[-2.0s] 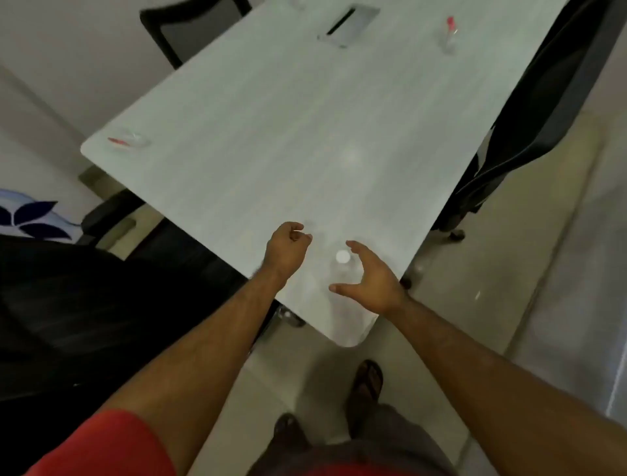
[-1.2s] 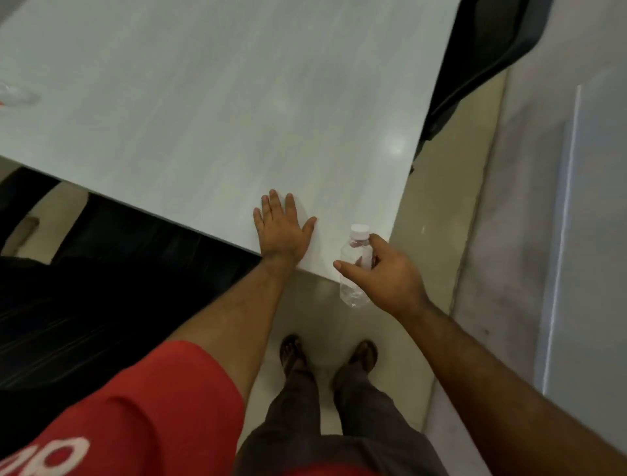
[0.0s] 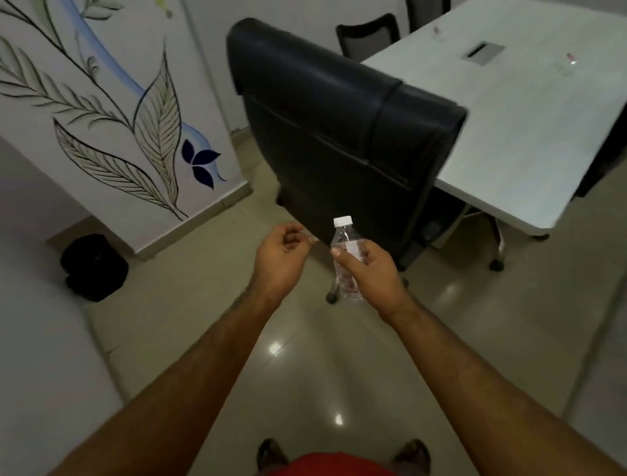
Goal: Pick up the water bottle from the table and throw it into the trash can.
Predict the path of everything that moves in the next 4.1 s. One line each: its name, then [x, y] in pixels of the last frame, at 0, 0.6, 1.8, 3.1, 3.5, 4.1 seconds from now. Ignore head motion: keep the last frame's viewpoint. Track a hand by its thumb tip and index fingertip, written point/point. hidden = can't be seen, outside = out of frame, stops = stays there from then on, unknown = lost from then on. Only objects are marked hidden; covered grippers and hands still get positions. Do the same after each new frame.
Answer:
clear plastic water bottle: [348, 259] [196, 167] [288, 85] [245, 55] [180, 63] [49, 135]
clear plastic water bottle: [333, 102] [333, 102] [333, 102] [244, 51] [171, 65] [28, 144]
left hand: [308, 237]/[303, 225] [163, 157]/[162, 151] [291, 70]/[297, 68] [239, 48]/[245, 51] [168, 66]/[173, 70] [23, 145]/[28, 148]
right hand: [335, 252]/[339, 249] [186, 165]/[193, 162] [288, 80]/[296, 88] [251, 51]/[255, 60] [182, 62]/[184, 71] [40, 130]/[46, 140]

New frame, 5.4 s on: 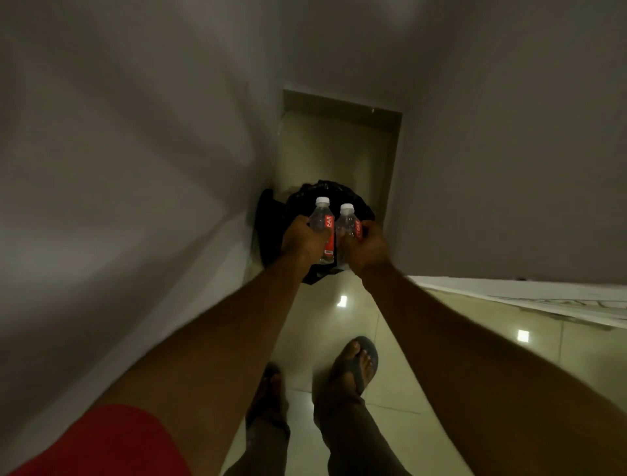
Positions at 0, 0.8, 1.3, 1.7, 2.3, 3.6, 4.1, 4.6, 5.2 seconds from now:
clear plastic water bottle: [347, 236] outside hidden hidden hidden hidden hidden hidden hidden
clear plastic water bottle: [322, 231] [440, 473] hidden hidden hidden hidden hidden hidden hidden
left hand: [330, 212]/[321, 227] outside unknown
right hand: [337, 223]/[351, 226] outside unknown

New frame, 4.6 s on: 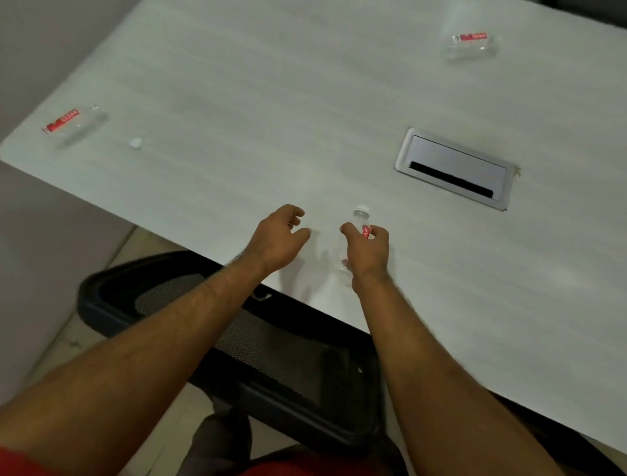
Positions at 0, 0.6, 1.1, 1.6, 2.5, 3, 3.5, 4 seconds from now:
clear plastic water bottle: [360, 240] [140, 181] [172, 165] [145, 150] [143, 155] stops
clear plastic water bottle: [74, 125] [74, 125] [74, 125] [74, 125] [70, 121] [57, 129] [49, 112] [44, 121]
white bottle cap: [135, 143] [135, 143] [135, 143] hidden hidden hidden [58, 85] [62, 95]
left hand: [308, 228]/[302, 214] [53, 153]/[59, 143] [99, 135]/[104, 127] [129, 130]/[137, 131] [58, 96]/[64, 96] [33, 76]/[40, 75] [44, 72]/[54, 75] [52, 82]/[57, 86]
right hand: [344, 227]/[359, 229] [99, 158]/[126, 153] [137, 149]/[174, 147] [106, 129]/[124, 130] [47, 110]/[82, 120] [32, 113]/[65, 113] [30, 94]/[52, 93] [22, 89]/[55, 100]

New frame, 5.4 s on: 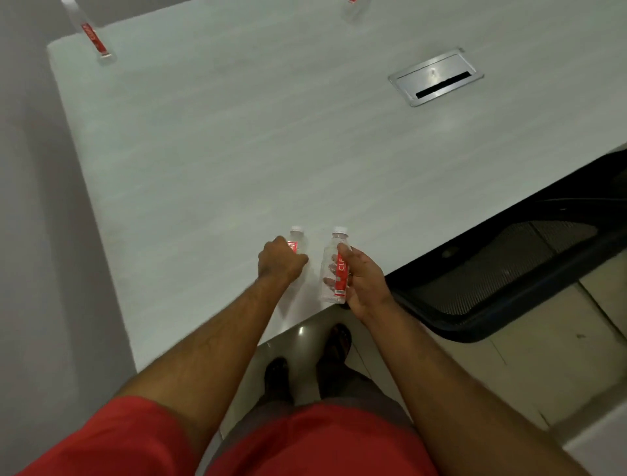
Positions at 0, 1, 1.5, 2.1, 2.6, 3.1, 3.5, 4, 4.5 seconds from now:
clear plastic water bottle: [292, 251] outside outside outside outside outside outside outside outside
clear plastic water bottle: [337, 266] outside outside outside outside outside outside outside outside
white bottle cap: [340, 231] outside outside outside outside outside outside outside outside
left hand: [309, 255]/[286, 248] outside outside outside outside outside outside outside outside
right hand: [337, 247]/[331, 251] outside outside outside outside outside outside outside outside

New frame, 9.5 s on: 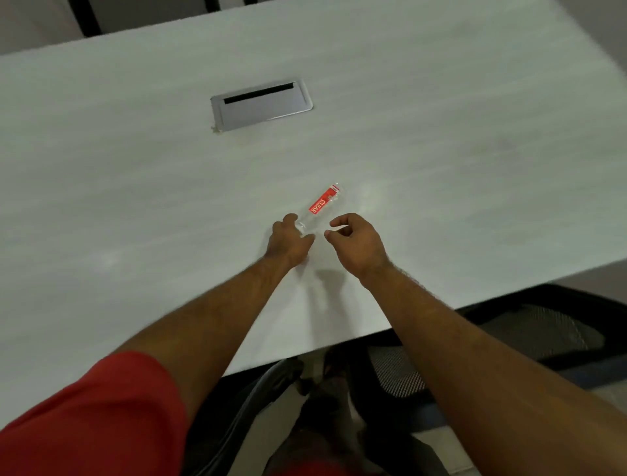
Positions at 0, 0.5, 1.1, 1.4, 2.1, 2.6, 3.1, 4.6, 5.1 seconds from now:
clear plastic water bottle: [319, 207] [397, 200] [452, 194] [463, 198] [474, 207] [620, 202] outside [23, 322] outside
left hand: [315, 235]/[297, 221] [390, 216]/[382, 205] [453, 198]/[442, 188] [469, 192]/[459, 186] [481, 180]/[464, 177] outside outside outside unknown
right hand: [328, 231]/[332, 226] [408, 219]/[403, 190] [450, 211]/[449, 180] [463, 216]/[463, 187] [469, 216]/[476, 188] outside outside outside unknown

